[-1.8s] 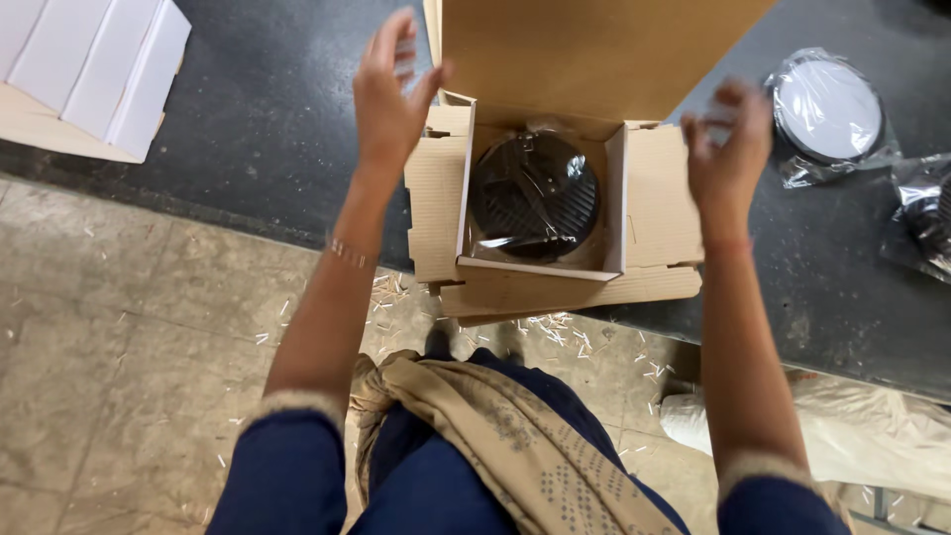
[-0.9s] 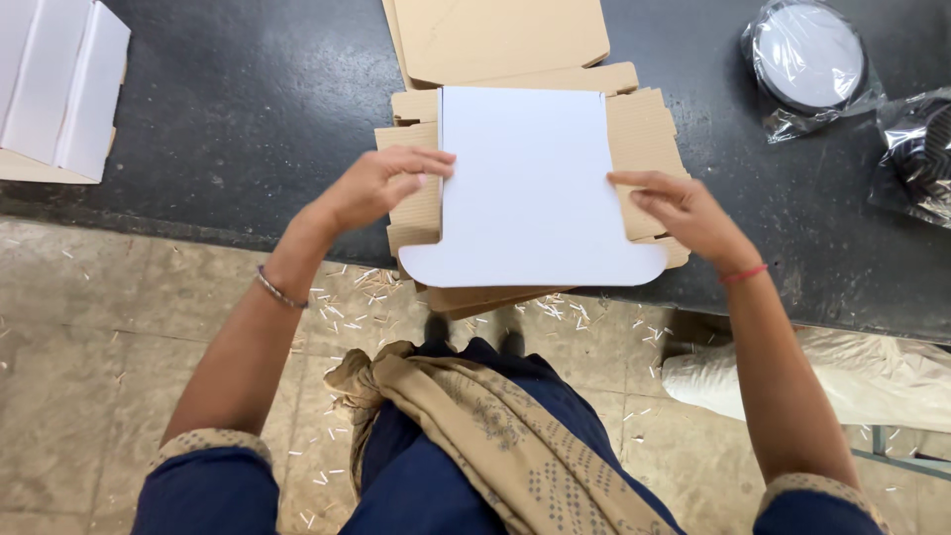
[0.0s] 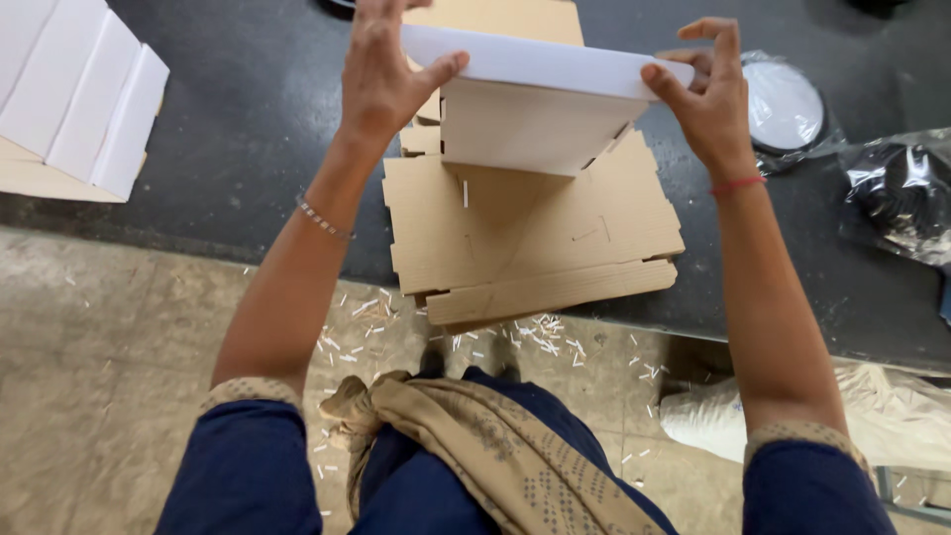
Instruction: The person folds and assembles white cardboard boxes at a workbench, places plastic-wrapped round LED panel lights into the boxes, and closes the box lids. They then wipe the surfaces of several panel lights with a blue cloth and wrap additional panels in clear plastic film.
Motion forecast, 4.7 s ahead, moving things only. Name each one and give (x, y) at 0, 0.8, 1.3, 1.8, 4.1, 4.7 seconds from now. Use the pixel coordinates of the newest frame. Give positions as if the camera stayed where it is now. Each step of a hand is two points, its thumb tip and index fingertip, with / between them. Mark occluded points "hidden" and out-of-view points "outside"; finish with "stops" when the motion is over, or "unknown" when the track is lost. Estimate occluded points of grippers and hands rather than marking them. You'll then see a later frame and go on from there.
white cardboard box: (535, 104) (563, 22) (590, 63) (576, 73) hidden hidden
stack of flat cardboard blanks: (513, 317) (513, 317) (513, 317) (513, 317) (513, 317) (555, 334)
left hand: (472, 56)/(431, 2) outside outside (520, 62)/(492, 50) outside (423, 271)/(393, 232)
right hand: (649, 67)/(686, 35) outside (713, 17)/outside (681, 75)/(680, 65) (386, 41)/(400, 42) (667, 266)/(703, 243)

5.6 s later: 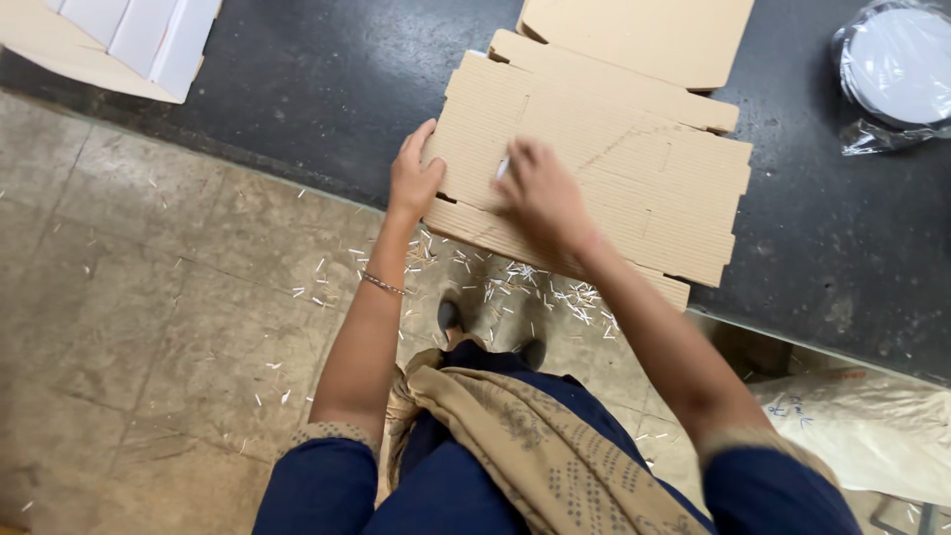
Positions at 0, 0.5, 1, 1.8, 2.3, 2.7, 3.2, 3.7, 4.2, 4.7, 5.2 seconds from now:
white cardboard box: (591, 166) (569, 162) (583, 157) (573, 154) (586, 158) (578, 165) (580, 162) (575, 151) (575, 158) (581, 152) (599, 153)
left hand: (439, 154)/(432, 115) (435, 150)/(421, 122) (419, 145)/(421, 129) (555, 225)/(541, 177) (543, 52)/(531, 49) (559, 103)/(562, 68) (581, 39)/(565, 50) (387, 84)/(406, 95) (502, 258)/(505, 222) (483, 193)/(484, 156) (528, 10)/(549, 28)
right hand: (490, 205)/(493, 167) (694, 253)/(740, 253) (735, 257)/(733, 225) (566, 208)/(584, 189) (678, 91)/(681, 94) (633, 122)/(658, 95) (651, 62)/(652, 80) (789, 197)/(744, 193) (548, 288)/(568, 266) (570, 251)/(553, 236) (599, 248)/(586, 233)

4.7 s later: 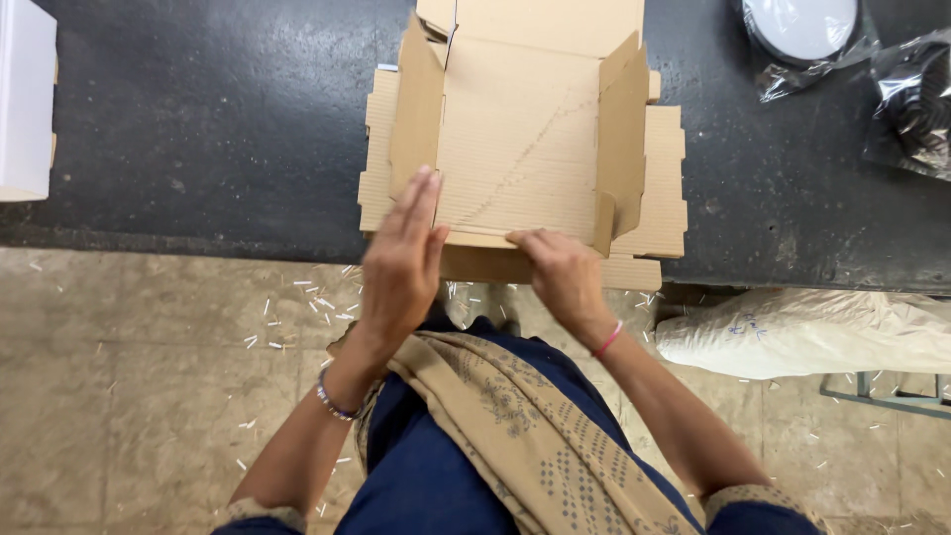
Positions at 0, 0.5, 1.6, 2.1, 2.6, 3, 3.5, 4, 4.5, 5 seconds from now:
white cardboard box: (520, 146) (535, 138) (509, 195) (512, 196) (524, 168) (529, 162) (532, 151) (553, 130) (547, 136) (485, 122)
left hand: (437, 219)/(428, 180) (430, 4)/(453, 16) (382, 67)/(426, 76) (382, 71)/(426, 81) (403, 73)/(419, 70) (455, 100)/(429, 69) (441, 112)/(403, 59) (517, 205)/(490, 174) (444, 141)/(461, 146) (527, 213)/(537, 193)
right hand: (532, 247)/(512, 236) (560, 238)/(544, 226) (676, 147)/(664, 147) (556, 146)/(566, 111) (539, 249)/(522, 235) (498, 252)/(478, 237) (457, 223)/(474, 196) (520, 217)/(527, 208) (498, 233)/(514, 209) (628, 218)/(609, 174)

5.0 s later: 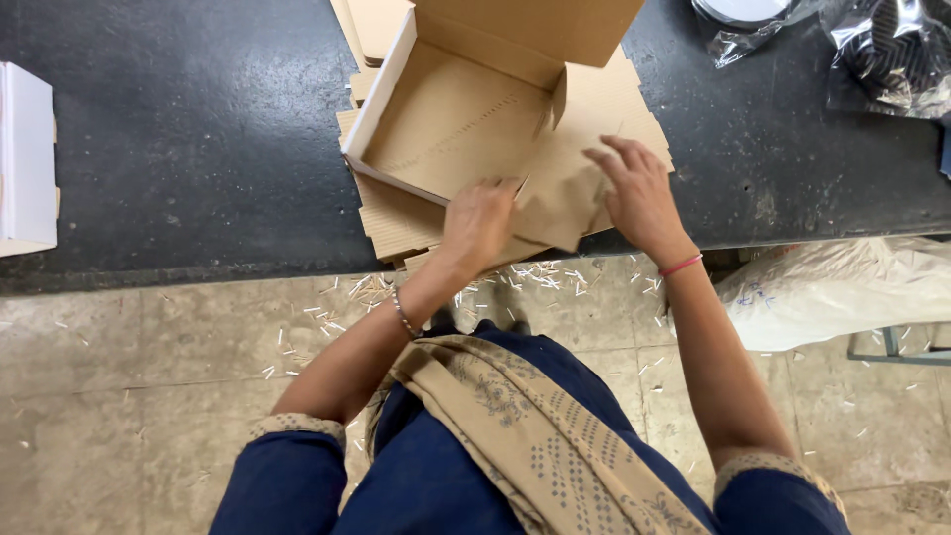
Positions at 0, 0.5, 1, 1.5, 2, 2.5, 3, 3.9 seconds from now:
white cardboard box: (461, 122) (453, 122) (456, 116) (458, 112) (466, 104) (459, 99) (462, 112) (535, 136)
plastic-wrapped round LED panel light: (743, 7) (743, 7) (743, 7) (743, 7) (743, 7) (743, 7) (743, 7) outside
left hand: (511, 202)/(519, 182) (427, 189)/(429, 188) (500, 221)/(462, 197) (494, 229)/(470, 209) (497, 209)/(483, 201) (486, 168)/(469, 147) (516, 184)/(506, 182) (642, 119)/(612, 46)
right hand: (613, 195)/(587, 153) (537, 193)/(528, 185) (566, 176)/(528, 158) (582, 183)/(531, 158) (612, 167)/(541, 136) (561, 107)/(533, 104) (539, 169)/(532, 147) (711, 7)/outside

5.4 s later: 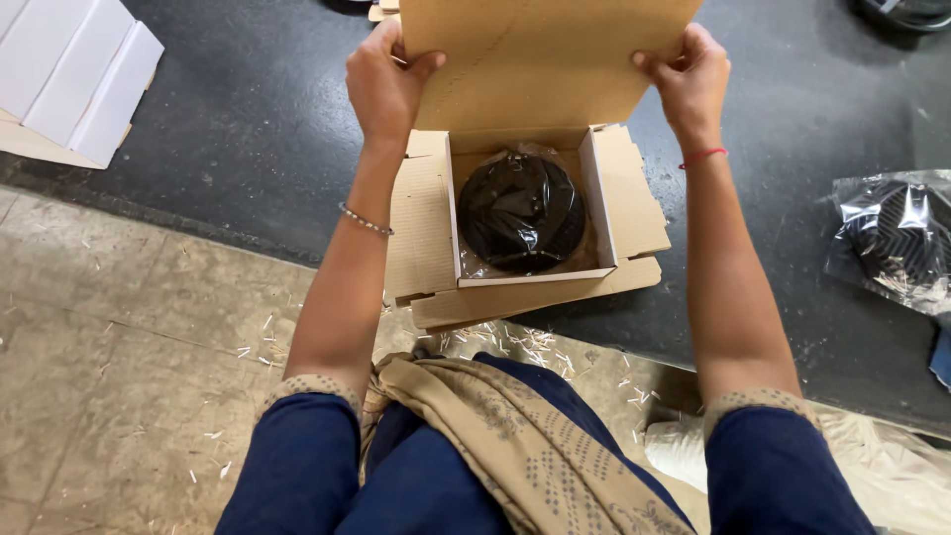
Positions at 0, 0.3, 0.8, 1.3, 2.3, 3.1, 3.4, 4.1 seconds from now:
white cardboard box: (528, 201) (530, 202) (518, 212) (524, 187) (534, 92) (539, 89) stops
left hand: (440, 54)/(416, 42) (480, 57)/(447, 8) (450, 261)/(452, 215) (447, 229)/(426, 174) outside/(444, 8) (462, 7)/(454, 11) (462, 65)/(455, 52) (488, 97)/(477, 9)
right hand: (636, 48)/(661, 35) (623, 77)/(637, 35) (603, 264)/(592, 221) (615, 231)/(623, 189) (662, 28)/(656, 29) (657, 51)/(657, 32) (639, 93)/(648, 67) (547, 211)/(537, 220)

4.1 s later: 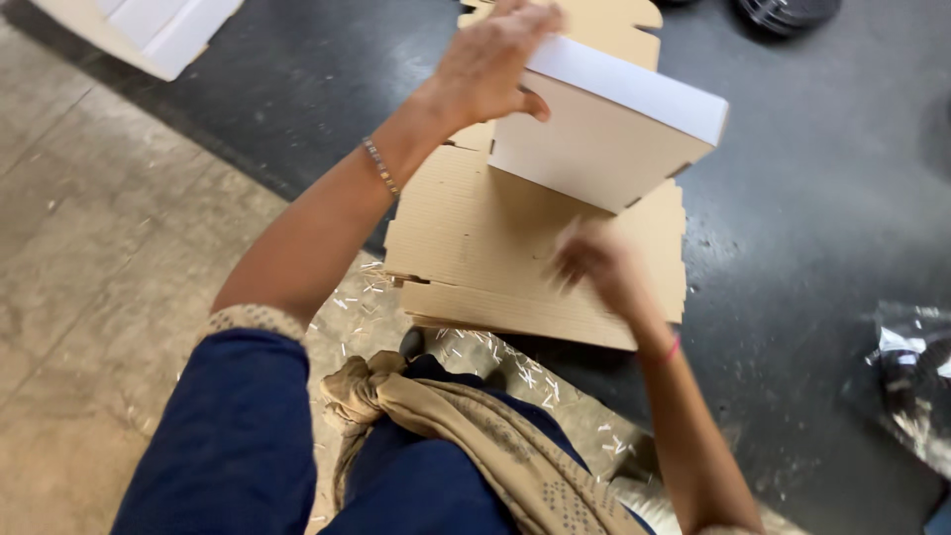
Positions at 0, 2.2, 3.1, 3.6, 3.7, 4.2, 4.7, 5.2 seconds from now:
stack of flat cardboard blanks: (520, 330) (520, 330) (464, 318) stops
right hand: (570, 243)/(557, 249) outside (581, 265)/(637, 250) (537, 338)/(556, 300) (596, 319)/(651, 319) (658, 355)/(657, 332) (570, 312)/(594, 293) (602, 254)/(590, 246)

